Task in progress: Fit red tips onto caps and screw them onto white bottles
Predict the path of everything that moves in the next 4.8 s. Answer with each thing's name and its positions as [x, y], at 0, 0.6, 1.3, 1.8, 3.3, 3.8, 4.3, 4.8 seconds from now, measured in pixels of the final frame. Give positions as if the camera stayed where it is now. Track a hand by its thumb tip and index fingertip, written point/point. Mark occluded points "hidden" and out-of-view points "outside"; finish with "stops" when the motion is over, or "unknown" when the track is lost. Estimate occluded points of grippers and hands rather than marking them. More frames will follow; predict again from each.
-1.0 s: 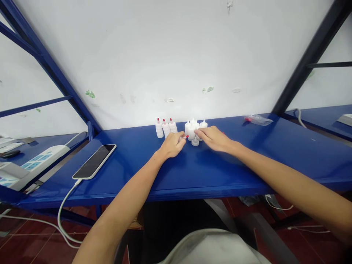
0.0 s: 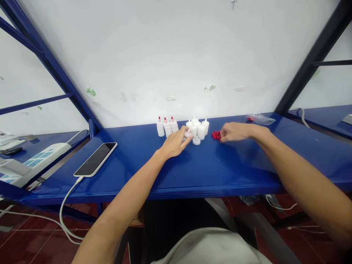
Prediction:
white nozzle cap: [187, 134] [193, 137] [186, 133] [194, 136] [192, 136] [189, 136] [186, 136] [193, 142]
left hand: [193, 137]/[190, 133] [201, 144]/[197, 135] [188, 135]/[189, 138] [193, 142]/[194, 141] [200, 142]/[195, 133] [183, 133]/[184, 141] [189, 136]/[191, 138] [197, 143]/[196, 144]
right hand: [222, 141]/[227, 142] [196, 133]/[201, 139] [194, 132]/[199, 138] [197, 132]/[204, 140] [197, 132]/[201, 137] [202, 130]/[205, 135] [217, 140]/[217, 140] [197, 140]/[202, 143]

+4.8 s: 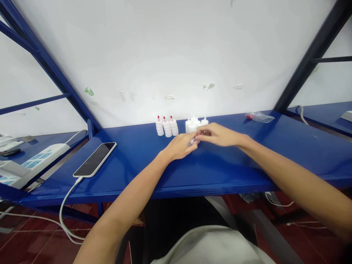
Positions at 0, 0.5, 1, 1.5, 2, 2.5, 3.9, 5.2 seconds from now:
white nozzle cap: [192, 141] [192, 138] [192, 134] [170, 131] [180, 135] [183, 135] [188, 137] [195, 124]
left hand: [196, 142]/[195, 143] [194, 135]/[195, 136] [199, 134]/[195, 139] [172, 126]/[174, 132] [182, 135]/[182, 140] [188, 137]/[187, 136] [194, 139]/[193, 139] [196, 124]/[194, 124]
right hand: [196, 139]/[201, 141] [197, 131]/[199, 140] [196, 131]/[201, 141] [212, 123]/[222, 128] [220, 140]/[220, 141] [221, 139]/[221, 139] [197, 128]/[197, 129] [236, 136]/[234, 137]

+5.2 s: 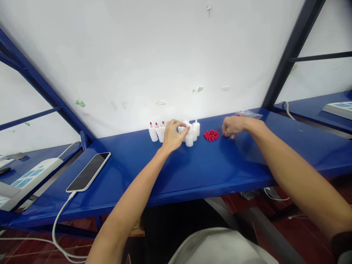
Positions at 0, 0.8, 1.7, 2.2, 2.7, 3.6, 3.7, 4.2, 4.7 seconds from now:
white plastic bottle: [164, 128] [164, 128] [179, 147] [180, 145] [181, 146] [180, 145] [182, 145] [183, 146] [188, 141]
left hand: [188, 128]/[187, 128] [164, 123]/[162, 121] [185, 137]/[185, 139] [186, 145]/[185, 144] [183, 147]/[188, 143] [188, 147]/[180, 144] [190, 148]/[183, 142] [189, 149]/[183, 143] [186, 146]/[180, 147]
right hand: [228, 136]/[227, 137] [213, 123]/[214, 124] [196, 138]/[196, 142] [190, 143]/[189, 146] [188, 134]/[196, 142] [218, 130]/[219, 130] [209, 127]/[211, 130] [189, 143]/[192, 145] [190, 142]/[194, 144]

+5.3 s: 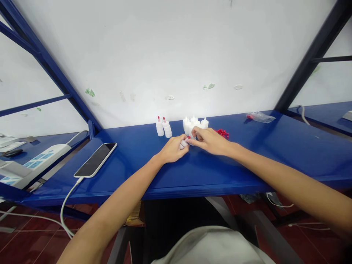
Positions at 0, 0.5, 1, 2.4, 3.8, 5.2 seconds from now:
left hand: [189, 146]/[188, 144] [187, 141]/[186, 141] [193, 144]/[189, 137] [191, 141]/[190, 140] [194, 142]/[189, 135] [194, 142]/[192, 143]
right hand: [189, 141]/[194, 142] [203, 129]/[210, 135] [216, 140]/[215, 140] [191, 137]/[194, 139] [202, 135]/[205, 136] [192, 138]/[200, 144]

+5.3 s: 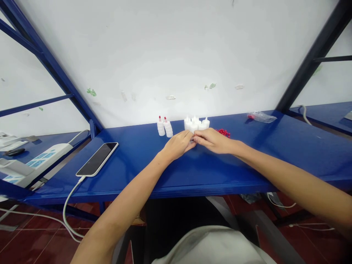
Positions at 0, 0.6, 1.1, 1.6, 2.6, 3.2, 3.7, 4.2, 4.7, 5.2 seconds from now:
white nozzle cap: hidden [180, 129] [191, 130] [194, 128] [194, 128] [183, 133] [191, 139] [185, 127] [194, 128] [199, 128]
left hand: [196, 142]/[193, 142] [184, 129]/[184, 132] [192, 129]/[192, 130] [194, 128]/[195, 128] [193, 128]/[193, 126] [182, 136]/[187, 134] [200, 143]/[197, 139] [187, 127]/[189, 124] [193, 127]/[193, 126] [193, 138]/[187, 143]
right hand: [193, 139]/[201, 143] [211, 122]/[218, 129] [218, 142]/[221, 144] [217, 139]/[222, 143] [220, 142]/[219, 143] [218, 139]/[219, 139] [196, 141]/[202, 143] [208, 127]/[215, 134] [216, 143]/[215, 142] [217, 143]/[212, 143]

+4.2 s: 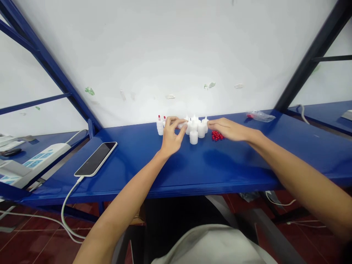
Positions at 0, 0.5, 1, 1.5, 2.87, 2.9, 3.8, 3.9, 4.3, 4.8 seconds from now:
white plastic bottle: [165, 122] [165, 122] [165, 122] [165, 122] [178, 130] [180, 130] [185, 137] [185, 137] [185, 138] [191, 140]
white nozzle cap: [184, 125] [194, 127] [198, 127] [198, 127] hidden hidden hidden hidden hidden hidden
left hand: [186, 126]/[188, 124] [192, 126]/[192, 125] [193, 137]/[186, 142] [194, 144]/[196, 141] [180, 130]/[181, 127] [182, 131]/[183, 128] [187, 140]/[189, 137] [187, 140]/[189, 137] [188, 141]/[189, 138] [195, 144]/[195, 140]
right hand: [208, 126]/[214, 133] [215, 142]/[214, 142] [216, 142]/[211, 142] [215, 140]/[215, 139] [203, 138]/[205, 141] [202, 138]/[205, 141] [212, 134]/[215, 135] [215, 138]/[216, 138] [217, 139]/[215, 138] [196, 139]/[199, 143]

